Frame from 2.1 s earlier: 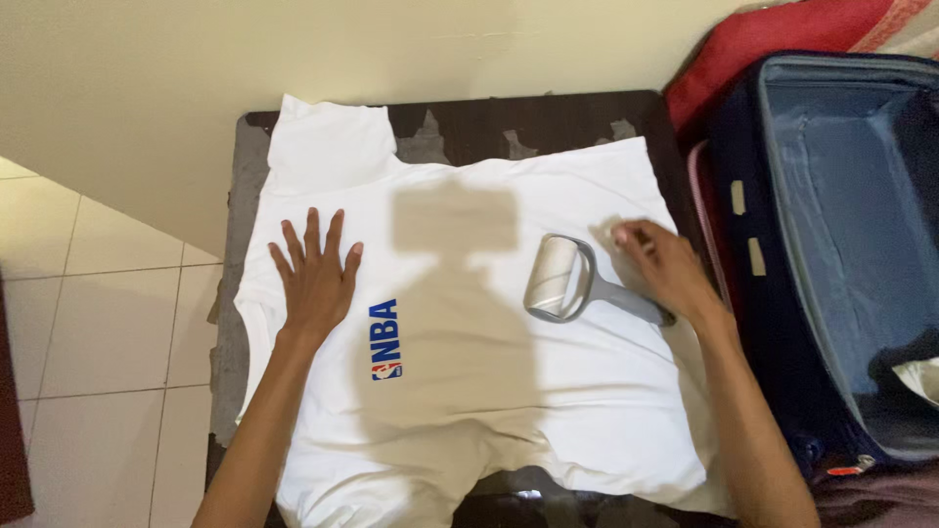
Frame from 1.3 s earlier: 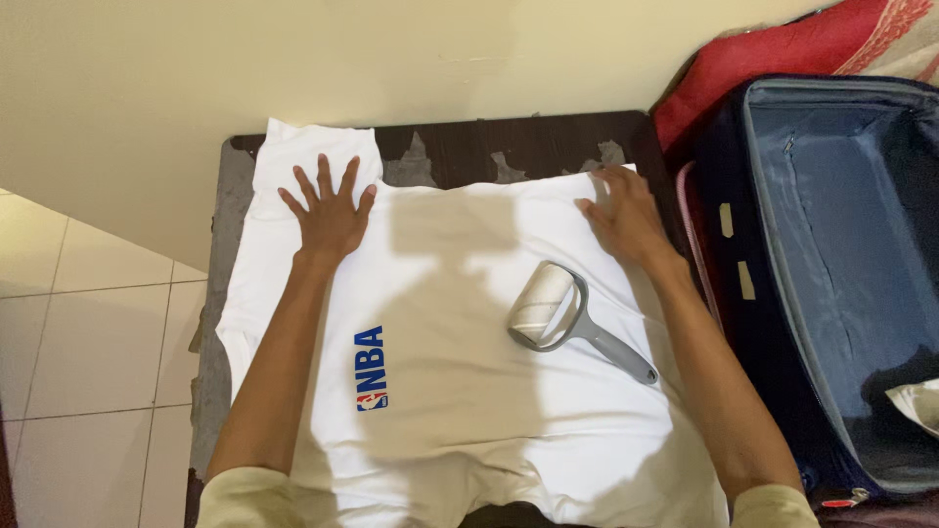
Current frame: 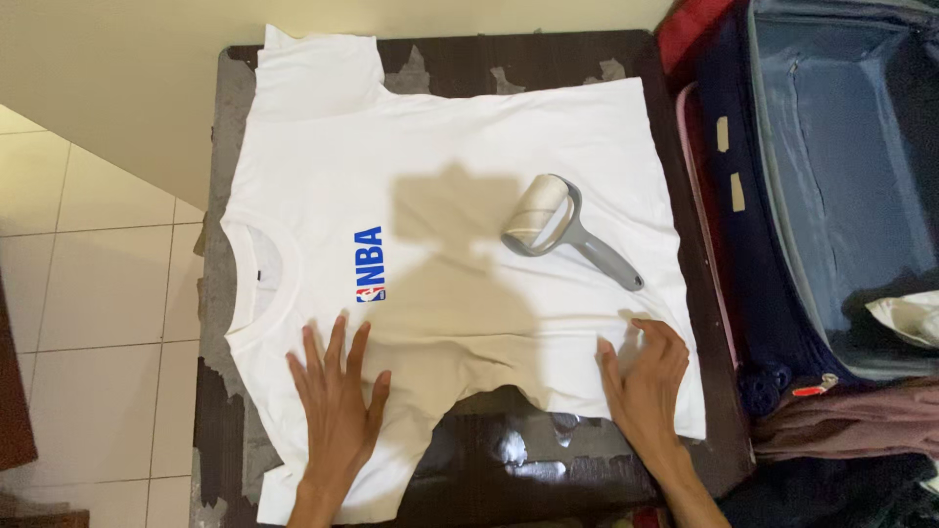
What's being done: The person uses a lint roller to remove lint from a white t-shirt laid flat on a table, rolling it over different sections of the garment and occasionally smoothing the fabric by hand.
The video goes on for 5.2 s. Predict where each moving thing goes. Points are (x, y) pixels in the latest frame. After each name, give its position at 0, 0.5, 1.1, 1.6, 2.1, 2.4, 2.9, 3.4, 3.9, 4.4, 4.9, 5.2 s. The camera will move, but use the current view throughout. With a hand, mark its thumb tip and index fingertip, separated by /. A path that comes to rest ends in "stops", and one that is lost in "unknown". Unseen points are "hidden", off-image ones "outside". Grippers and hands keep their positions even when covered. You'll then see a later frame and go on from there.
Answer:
grey lint roller: (555, 221) (555, 221) (555, 222) (509, 217) (439, 199) (404, 199) (320, 203) (311, 190) (262, 191) (268, 190) (270, 193) (293, 190)
left hand: (389, 372)/(362, 325) (357, 394)/(322, 349) (326, 258)/(310, 219) (296, 225)/(276, 196) (268, 209)/(258, 185) (259, 208)/(253, 176) (235, 200)/(225, 178) (231, 208)/(229, 187) (216, 215)/(221, 179) (203, 197)/(208, 180) (230, 202)/(223, 183) (224, 207)/(237, 188)
right hand: (606, 349)/(638, 326) (624, 359)/(661, 321) (587, 254)/(604, 229) (535, 221)/(556, 218) (457, 203)/(493, 195) (419, 202)/(443, 187) (332, 206)/(369, 202) (320, 193)/(361, 188) (271, 193)/(304, 174) (280, 195)/(315, 184) (287, 202)/(315, 181) (302, 198)/(340, 185)

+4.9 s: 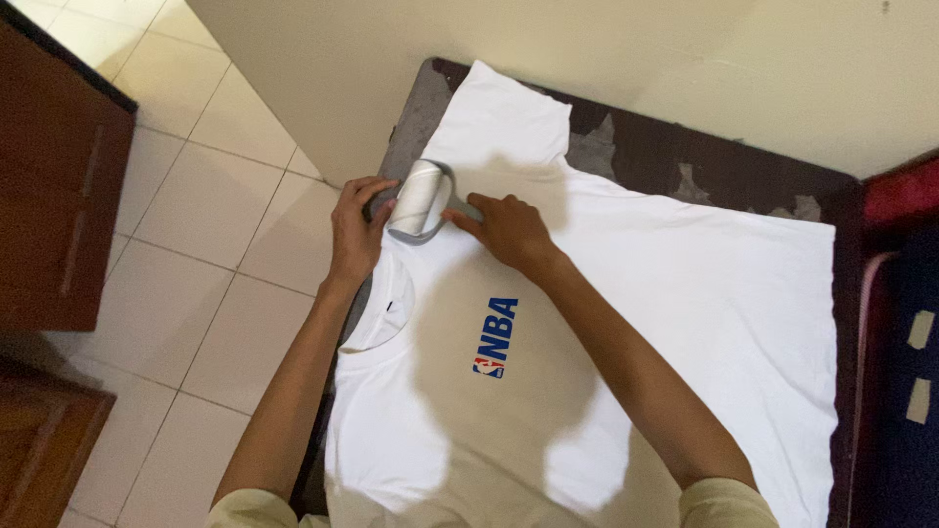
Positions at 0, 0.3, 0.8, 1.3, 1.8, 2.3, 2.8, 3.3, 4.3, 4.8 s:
grey lint roller: (430, 204) (455, 211) (439, 203) (472, 215) (502, 231) (542, 245) (525, 245) (544, 245) (658, 272) (709, 288)
left hand: (394, 202)/(397, 182) (386, 204)/(407, 191) (401, 207)/(409, 187) (395, 213)/(421, 198) (455, 224)/(476, 198) (482, 234)/(483, 196) (467, 230)/(479, 198) (479, 235)/(494, 204) (608, 292)/(625, 251) (655, 312)/(673, 269)
right hand: (448, 221)/(473, 205) (469, 225)/(498, 219) (456, 220)/(484, 207) (484, 230)/(511, 226) (519, 247)/(542, 252) (563, 264)/(587, 252) (540, 259)/(567, 260) (563, 262)/(584, 262) (686, 291)/(703, 268) (743, 307)/(761, 282)

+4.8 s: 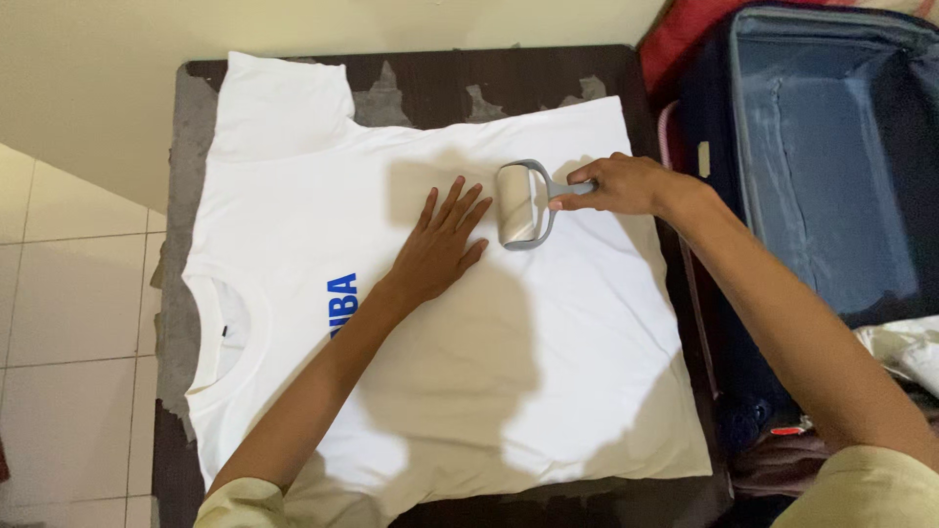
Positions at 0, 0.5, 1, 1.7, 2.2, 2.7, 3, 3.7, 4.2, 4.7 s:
grey lint roller: (531, 202) (581, 200) (624, 202) (647, 197) (627, 198) (625, 206) (650, 225) (645, 232) stops
left hand: (485, 244)/(486, 198) (535, 250)/(539, 203) (576, 253)/(583, 208) (569, 247)/(574, 201) (565, 247)/(572, 202) (562, 246)/(568, 196) (587, 264)/(592, 213) (595, 269)/(594, 213) (597, 277)/(588, 212) (593, 270)/(591, 215)
right hand: (555, 210)/(581, 178) (601, 210)/(630, 173) (641, 209)/(663, 176) (659, 206)/(686, 175) (642, 205)/(663, 168) (639, 214)/(661, 175) (659, 237)/(685, 198) (655, 244)/(678, 209) stops

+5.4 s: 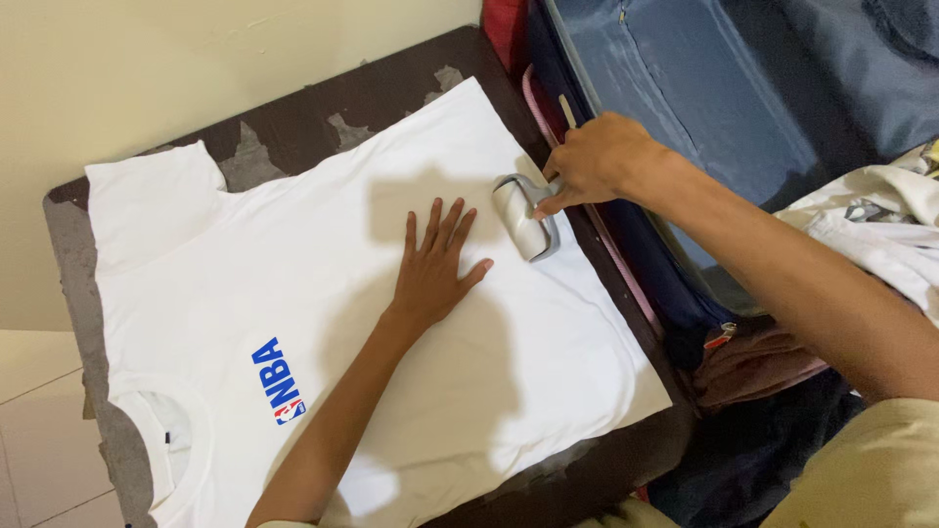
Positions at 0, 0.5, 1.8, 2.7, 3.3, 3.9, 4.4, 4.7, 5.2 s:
grey lint roller: (530, 216) (499, 226) (448, 251) (410, 261) (345, 289) (273, 323) (225, 343) (192, 355) (134, 386)
left hand: (488, 263)/(469, 210) (463, 277)/(439, 221) (416, 293)/(392, 235) (355, 306)/(333, 256) (231, 349)/(203, 311) (140, 384)/(111, 354) (131, 398)/(89, 380) (125, 395)/(90, 385) (83, 410)/(89, 385)
right hand: (539, 224)/(557, 177) (512, 237)/(530, 189) (459, 263)/(483, 214) (418, 273)/(450, 226) (348, 303)/(387, 255) (274, 336)/(326, 294) (231, 356)/(278, 314) (202, 368)/(255, 325) (146, 394)/(206, 353)

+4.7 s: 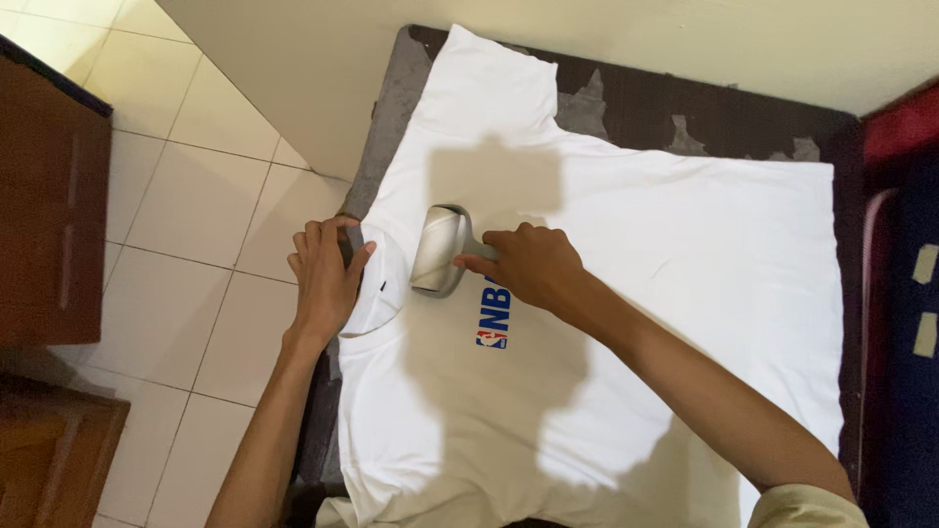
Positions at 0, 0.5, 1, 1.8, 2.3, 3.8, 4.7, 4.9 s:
grey lint roller: (448, 251) (389, 245) (398, 247) (391, 243) (434, 248) (419, 244) (497, 251) (519, 257)
left hand: (373, 247)/(353, 221) (344, 240)/(357, 223) (363, 249)/(360, 228) (359, 251)/(364, 223) (372, 249)/(381, 234) (351, 253)/(375, 225) (456, 259)/(465, 227) (474, 272)/(488, 236)
right hand: (460, 269)/(501, 257) (403, 260)/(446, 253) (412, 260)/(453, 255) (405, 258)/(453, 263) (452, 268)/(473, 256) (434, 258)/(476, 259) (512, 271)/(543, 253) (536, 276)/(566, 272)

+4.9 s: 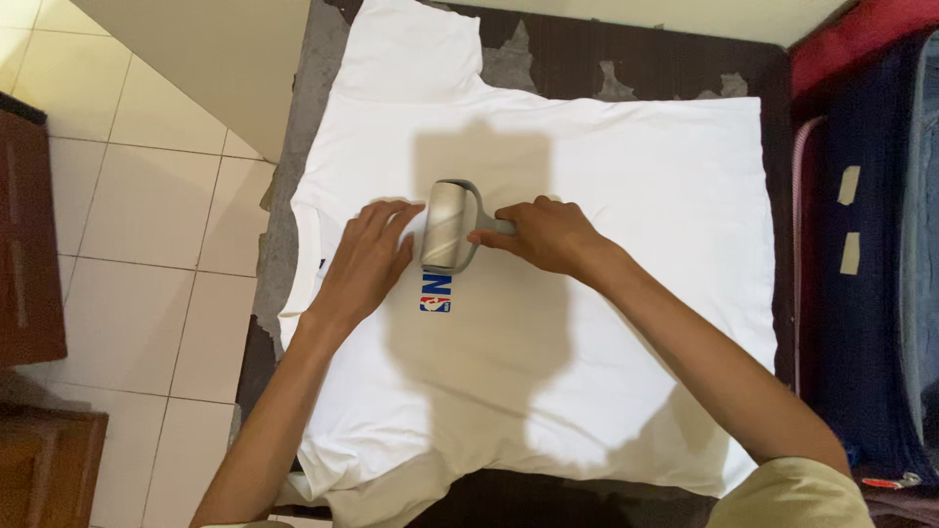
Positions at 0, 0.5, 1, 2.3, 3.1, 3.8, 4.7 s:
grey lint roller: (456, 226) (527, 232) (597, 240) (758, 270) (801, 303) (786, 340) (781, 359)
left hand: (410, 245)/(418, 207) (485, 265)/(494, 221) (558, 277)/(566, 215) (696, 322)/(718, 264) (714, 350)/(733, 288) (699, 364)/(715, 299) (704, 382)/(721, 309)
right hand: (471, 243)/(508, 237) (544, 246)/(575, 220) (617, 258)/(646, 231) (782, 285)/(809, 264) (801, 319)/(862, 311) (793, 362)/(851, 352) (778, 381)/(835, 372)

